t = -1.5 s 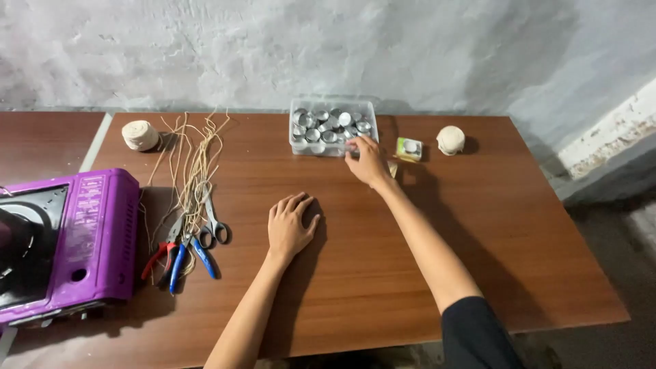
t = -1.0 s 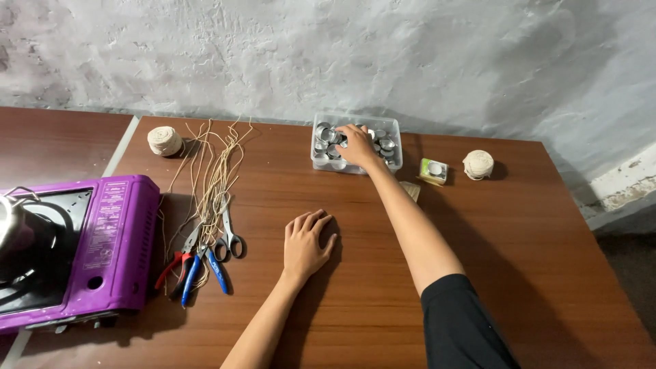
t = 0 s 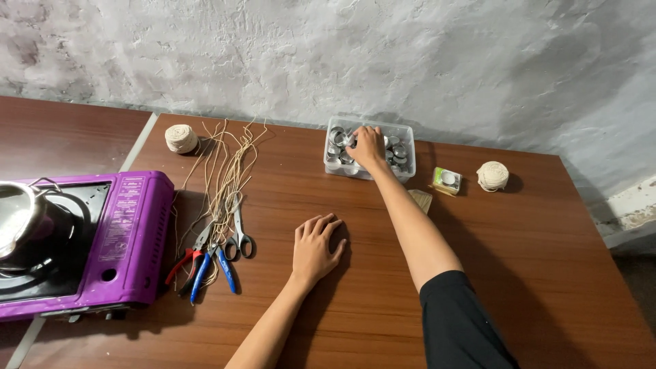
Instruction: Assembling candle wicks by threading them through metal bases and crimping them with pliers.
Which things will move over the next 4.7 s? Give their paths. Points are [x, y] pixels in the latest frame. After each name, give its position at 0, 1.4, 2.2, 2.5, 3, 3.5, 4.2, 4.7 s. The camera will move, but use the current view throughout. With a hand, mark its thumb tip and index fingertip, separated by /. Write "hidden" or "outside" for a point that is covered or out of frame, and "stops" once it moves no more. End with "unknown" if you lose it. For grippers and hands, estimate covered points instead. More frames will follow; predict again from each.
small aluminum tealight cup: [352, 141] [369, 240] stops
pair of wooden toothpicks: hidden hidden hidden hidden hidden hidden [408, 221] [387, 244]
left hand: [344, 243]/[339, 223] [344, 245]/[340, 224] [318, 240]/[314, 232] [319, 239]/[314, 233] [316, 240]/[314, 232] [316, 240]/[314, 233] [318, 240]/[315, 233] [353, 242]/[357, 237]
right hand: [348, 148]/[355, 136] [373, 255]/[375, 228] [418, 219]/[416, 215] [410, 218]/[409, 215] [409, 211]/[411, 212] [405, 218]/[409, 220] [406, 229]/[408, 230] [393, 265]/[394, 261]

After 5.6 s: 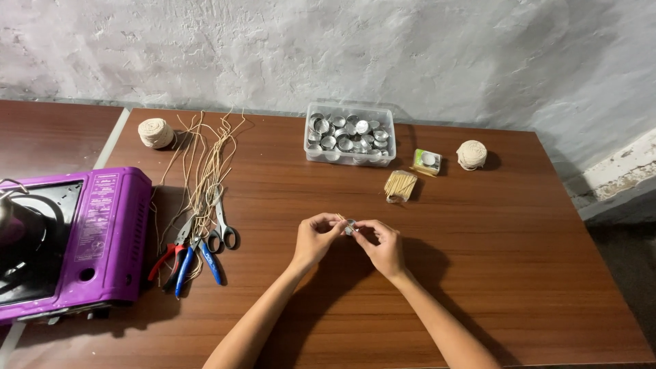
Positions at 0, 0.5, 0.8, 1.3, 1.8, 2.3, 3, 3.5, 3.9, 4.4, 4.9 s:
pair of wooden toothpicks: [350, 225] [345, 251] [345, 256] [345, 254] stops
single piece of wick string: hidden hidden hidden hidden hidden hidden hidden hidden [218, 177] [272, 181] [308, 195]
left hand: [349, 224]/[346, 220] [336, 251]/[333, 249] [340, 258]/[335, 255] [340, 256]/[335, 253] [341, 255]/[336, 252] [340, 254]/[337, 250] [210, 231]/[204, 224] [209, 198]/[199, 201] [214, 182]/[213, 185] [273, 186]/[268, 184] [300, 196]/[298, 194]
right hand: [354, 232]/[356, 226] [351, 251]/[346, 249] [351, 258]/[350, 255] [351, 256]/[351, 253] [352, 255]/[351, 253] [353, 254]/[352, 252] [353, 252]/[351, 250] [353, 252]/[352, 251] [353, 253]/[353, 244] [348, 236]/[349, 221] [336, 202]/[334, 197]

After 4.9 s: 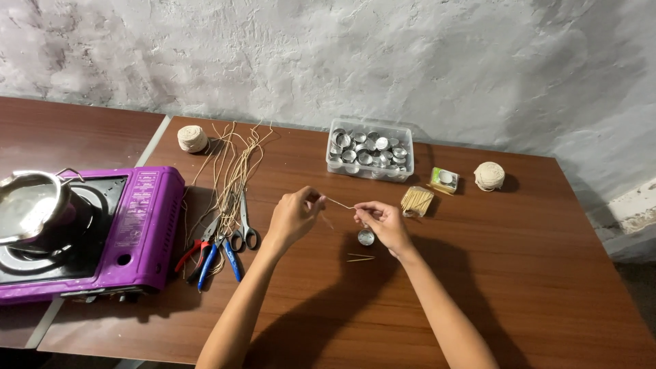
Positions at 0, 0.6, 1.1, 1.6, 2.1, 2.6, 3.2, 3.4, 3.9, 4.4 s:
single piece of wick string: [332, 201] [336, 202] [348, 193] stops
small dark metal clip: hidden hidden hidden hidden hidden hidden [302, 211] [319, 216] stops
left hand: [325, 201]/[323, 200] [307, 206]/[309, 201] [314, 193]/[314, 188] [246, 225]/[245, 207] [232, 217]/[224, 208] [227, 202]/[222, 203] [307, 215]/[307, 209] [319, 217]/[321, 213] [278, 226]/[276, 222] [239, 266]/[204, 264]
right hand: [358, 211]/[355, 206] [366, 204]/[368, 193] [385, 200]/[385, 194] [383, 206]/[383, 199] [382, 214]/[382, 210] [381, 214]/[381, 210] [375, 216]/[374, 211] stops

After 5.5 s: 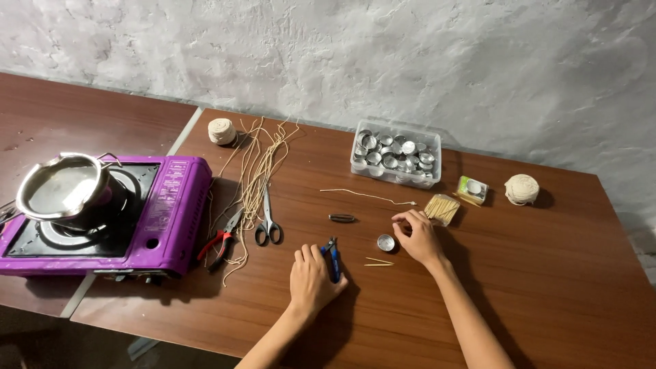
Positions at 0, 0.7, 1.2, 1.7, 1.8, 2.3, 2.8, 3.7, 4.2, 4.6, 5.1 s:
black-handled scissors: [268, 221] [276, 228] [405, 255] [457, 277] [455, 274] [435, 265] [432, 255] stops
red and black pliers: [223, 236] [223, 236] [223, 236] [223, 236] [223, 236] [223, 236] [223, 236] [232, 232] [291, 248] [338, 300] [340, 286]
left hand: [343, 273]/[319, 258] [291, 242]/[266, 238] [397, 278]/[385, 262] [338, 221]/[340, 205] [336, 222]/[337, 208] [326, 222]/[324, 209] [270, 227]/[260, 210] [242, 255]/[211, 257] [298, 278]/[274, 259] [323, 324]/[329, 292] [324, 323]/[326, 290]
right hand: [396, 225]/[394, 221] [396, 226]/[394, 220] [393, 265]/[387, 259] [453, 283]/[446, 279] [451, 281]/[446, 276] [435, 273]/[450, 263] [392, 263]/[395, 255] [429, 277]/[448, 259] [425, 278]/[443, 262] stops

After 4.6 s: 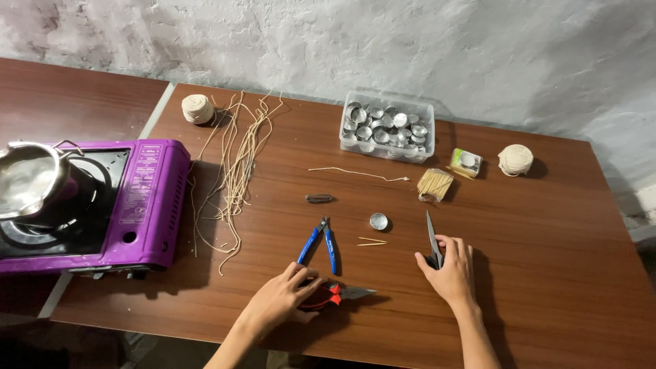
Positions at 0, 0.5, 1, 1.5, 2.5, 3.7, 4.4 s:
small dark metal clip: [319, 198] [319, 198] [319, 198] [319, 198] [319, 198] [344, 188] [338, 194]
blue-handled cutters: [321, 240] [321, 240] [321, 240] [321, 240] [313, 226] [318, 242] [318, 242]
red and black pliers: [332, 294] [330, 283] [327, 301] [309, 273] [309, 261] stops
left hand: [317, 308]/[322, 277] [319, 307]/[319, 275] [324, 329]/[316, 293] [320, 297]/[298, 272] [332, 240]/[300, 225] [352, 190]/[353, 183] [350, 193]/[353, 186]
right hand: [420, 256]/[437, 240] [423, 255]/[437, 240] [424, 254]/[438, 239] [424, 254]/[437, 239] [424, 254]/[436, 239] [356, 198]/[353, 189] [374, 191]/[373, 189]

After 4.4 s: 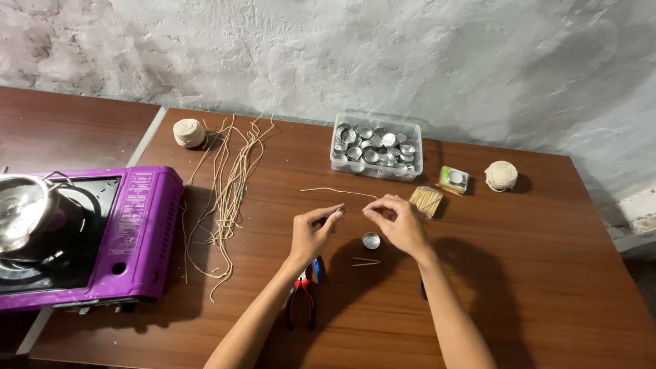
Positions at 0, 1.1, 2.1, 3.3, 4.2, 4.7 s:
small dark metal clip: [330, 215] [349, 219] [349, 217] [344, 218] [337, 219] [330, 214]
left hand: [342, 215]/[345, 207] [350, 227]/[354, 207] [347, 221]/[346, 207] [333, 216]/[331, 199] [321, 213]/[319, 207] [312, 210]/[313, 206]
right hand: [366, 212]/[365, 210] [361, 212]/[362, 213] [360, 216]/[357, 211] [357, 223]/[353, 208] [371, 214]/[370, 217] [368, 216]/[369, 202]

